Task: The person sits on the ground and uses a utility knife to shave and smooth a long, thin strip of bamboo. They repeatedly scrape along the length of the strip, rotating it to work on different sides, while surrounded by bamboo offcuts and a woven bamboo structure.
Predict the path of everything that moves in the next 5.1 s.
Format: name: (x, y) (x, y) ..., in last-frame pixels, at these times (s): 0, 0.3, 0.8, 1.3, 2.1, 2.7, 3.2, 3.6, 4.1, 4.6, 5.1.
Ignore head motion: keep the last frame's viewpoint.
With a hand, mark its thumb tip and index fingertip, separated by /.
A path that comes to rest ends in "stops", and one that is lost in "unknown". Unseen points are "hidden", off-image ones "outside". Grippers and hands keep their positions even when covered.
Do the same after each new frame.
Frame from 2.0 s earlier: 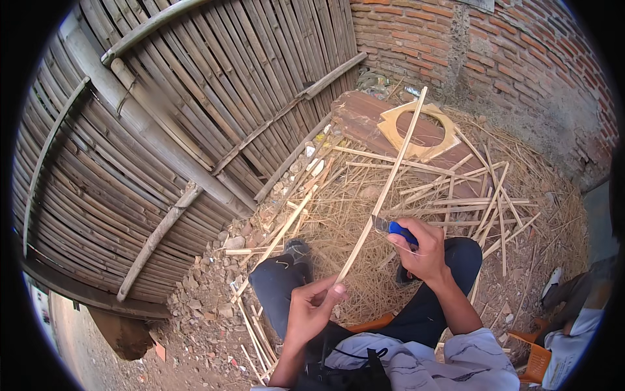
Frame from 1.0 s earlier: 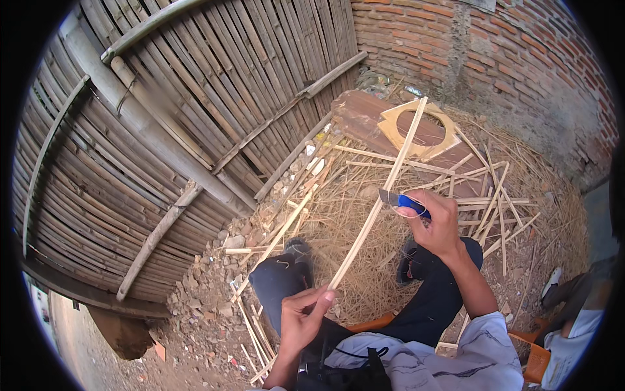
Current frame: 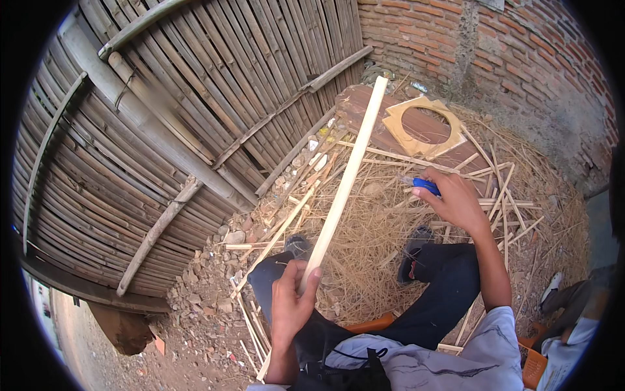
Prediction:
long pale bamboo strip: (333, 219) (349, 203) (371, 201) (369, 195) (370, 209) (368, 213) (367, 243) (364, 211) (366, 207) (363, 206) (362, 223)
blue utility knife: (425, 185) (383, 237) (363, 258) (361, 262) (384, 240) (383, 239) (461, 163) (379, 237) (368, 247) (366, 248) (393, 212)
left hand: (316, 270)/(313, 272) (332, 264)/(328, 261) (366, 274)/(336, 244) (361, 270)/(321, 247) (355, 268)/(355, 264) (350, 271)/(350, 266) (341, 294)/(342, 294) (338, 274)/(350, 278) (349, 267)/(347, 256) (349, 263)/(346, 255) (343, 276)/(342, 271)
right hand: (416, 194)/(428, 182) (374, 249)/(382, 231) (358, 270)/(363, 251) (356, 271)/(363, 254) (373, 250)/(383, 232) (373, 250)/(383, 232) (449, 163)/(451, 160) (369, 248)/(376, 233) (360, 257)/(366, 241) (361, 257)/(366, 241) (384, 219)/(392, 206)

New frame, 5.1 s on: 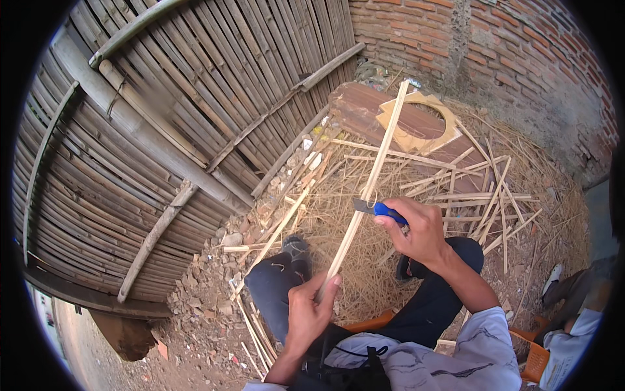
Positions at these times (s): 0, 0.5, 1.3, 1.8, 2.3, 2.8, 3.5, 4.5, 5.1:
long pale bamboo strip: (355, 223) (336, 241) (363, 233) (351, 224) (354, 206) (356, 199) (359, 200) (357, 210) (344, 247)
blue utility knife: (386, 211) (435, 160) (410, 188) (392, 208) (362, 246) (359, 251) (363, 248) (383, 221) (459, 144)
left hand: (338, 277)/(336, 272) (321, 292)/(316, 289) (341, 282)/(336, 280) (337, 268)/(336, 260) (347, 258)/(340, 246) (357, 260)/(346, 238) (353, 259)/(348, 243) (343, 266)/(339, 250) (326, 294)/(324, 283)
right hand: (376, 218)/(385, 205) (423, 159)/(428, 154) (385, 202)/(382, 191) (379, 216)/(382, 201) (354, 257)/(362, 241) (356, 259)/(359, 243) (359, 256)/(364, 240) (372, 230)/(383, 216) (443, 135)/(448, 136)

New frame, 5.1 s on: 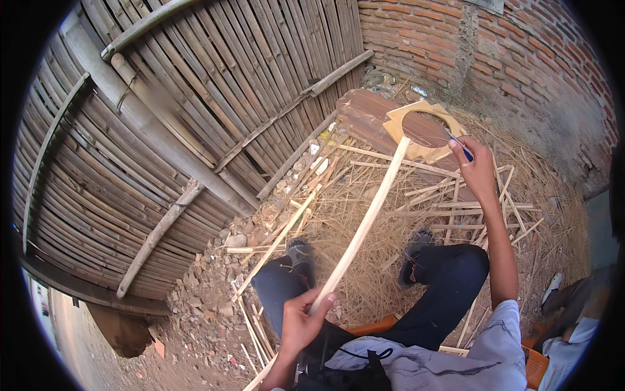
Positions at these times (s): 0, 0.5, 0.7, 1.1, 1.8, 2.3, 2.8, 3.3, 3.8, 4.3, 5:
long pale bamboo strip: (352, 250) (332, 221) (349, 226) (368, 234) (361, 217) (361, 215) (362, 226) (356, 234) (351, 223) stops
blue utility knife: (465, 152) (425, 178) (409, 199) (402, 202) (376, 242) (368, 247) (386, 224) (381, 228) (371, 242) (367, 248) (361, 250)
left hand: (333, 296)/(331, 286) (311, 277)/(331, 278) (322, 280)/(344, 286) (331, 280)/(352, 282) (330, 270)/(354, 278) (336, 270)/(352, 277) (335, 275)/(347, 282) (329, 277)/(343, 286) (328, 270)/(342, 281) (343, 268)/(344, 273) (338, 265)/(340, 269)
right hand: (449, 143)/(454, 144) (413, 190)/(418, 174) (388, 209)/(381, 192) (376, 220)/(371, 207) (366, 252)/(374, 234) (361, 257)/(369, 240) (378, 229)/(387, 215) (372, 236)/(381, 223) (362, 252)/(371, 236) (360, 257)/(367, 241) (354, 259)/(363, 244)

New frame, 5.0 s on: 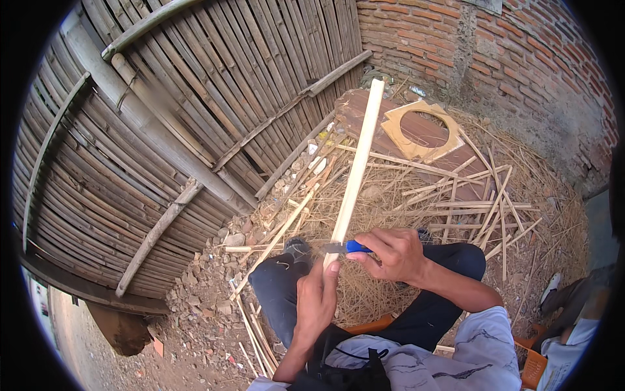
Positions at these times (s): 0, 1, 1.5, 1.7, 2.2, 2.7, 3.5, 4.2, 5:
long pale bamboo strip: (344, 219) (338, 221) (347, 219) (348, 221) (353, 242) (352, 246) (339, 224) (347, 214) (351, 215)
blue utility knife: (356, 247) (369, 231) (357, 249) (358, 245) (426, 158) (420, 169) (365, 233) (351, 255) (359, 246)
left hand: (333, 262)/(336, 266) (322, 270)/(327, 290) (337, 264)/(338, 264) (336, 266)/(337, 268) (331, 281)/(331, 294) (329, 285)/(328, 297) (328, 271)/(324, 279) (339, 263)/(335, 261) (338, 263)/(337, 263)
right hand: (350, 257)/(359, 242) (361, 239)/(368, 226) (348, 259)/(355, 244) (352, 252)/(360, 237) (410, 165)/(415, 162) (409, 170)/(413, 165) (357, 242)/(365, 226) (347, 267)/(353, 248) (353, 253)/(361, 238)

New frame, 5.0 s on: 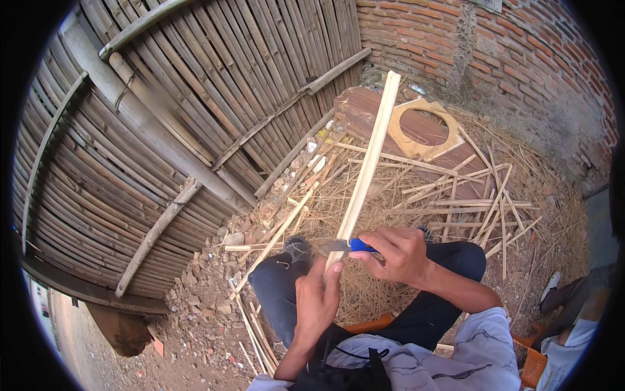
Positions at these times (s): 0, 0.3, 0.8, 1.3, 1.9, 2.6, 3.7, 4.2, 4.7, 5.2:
long pale bamboo strip: (352, 214) (351, 220) (349, 247) (316, 230) (356, 246) (360, 249) (346, 238) (357, 239) (349, 232) (350, 216)
blue utility knife: (360, 245) (370, 231) (428, 155) (418, 173) (417, 184) (418, 185) (405, 189) (408, 195) (393, 203) (366, 243)
left hand: (338, 262)/(337, 263) (336, 266)/(336, 271) (328, 285)/(328, 298) (304, 277)/(314, 287) (321, 277)/(333, 293) (331, 276)/(343, 283) (322, 270)/(337, 274) (332, 271)/(341, 275) (338, 268)/(338, 260) (337, 258)/(338, 252)
right hand: (354, 253)/(362, 238) (359, 241)/(368, 226) (418, 157)/(422, 154) (406, 178)/(414, 165) (393, 189)/(385, 179) (393, 190)/(395, 191) (397, 190)/(386, 174) (390, 194)/(373, 196) (389, 211)/(384, 202) (354, 254)/(362, 237)

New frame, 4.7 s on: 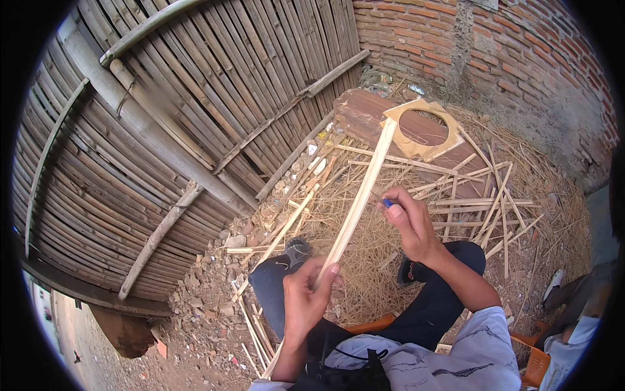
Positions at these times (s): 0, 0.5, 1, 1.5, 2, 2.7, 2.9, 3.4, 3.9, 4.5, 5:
long pale bamboo strip: (346, 233) (346, 216) (346, 213) (346, 215) (348, 240) (341, 225) (344, 222) (351, 219) (349, 236) (345, 222) (346, 222)
blue utility knife: (389, 203) (362, 243) (360, 241) (361, 239) (426, 159) (361, 233) (365, 229) (355, 243) (403, 180) (357, 241) (364, 229)
left hand: (335, 268)/(335, 260) (334, 259)/(335, 252) (331, 255)/(337, 251) (330, 256)/(336, 256) (329, 274)/(334, 274) (325, 263)/(333, 262) (328, 265)/(338, 263) (334, 264)/(338, 251) (333, 278)/(334, 265) (334, 268)/(327, 251) (337, 268)/(330, 251)
right hand: (384, 211)/(380, 203) (351, 254)/(359, 237) (350, 251)/(358, 235) (352, 248)/(361, 230) (414, 165)/(422, 158) (353, 242)/(362, 227) (355, 242)/(362, 226) (347, 254)/(354, 237) (392, 187)/(401, 177) (349, 251)/(355, 236) (358, 234)/(366, 221)

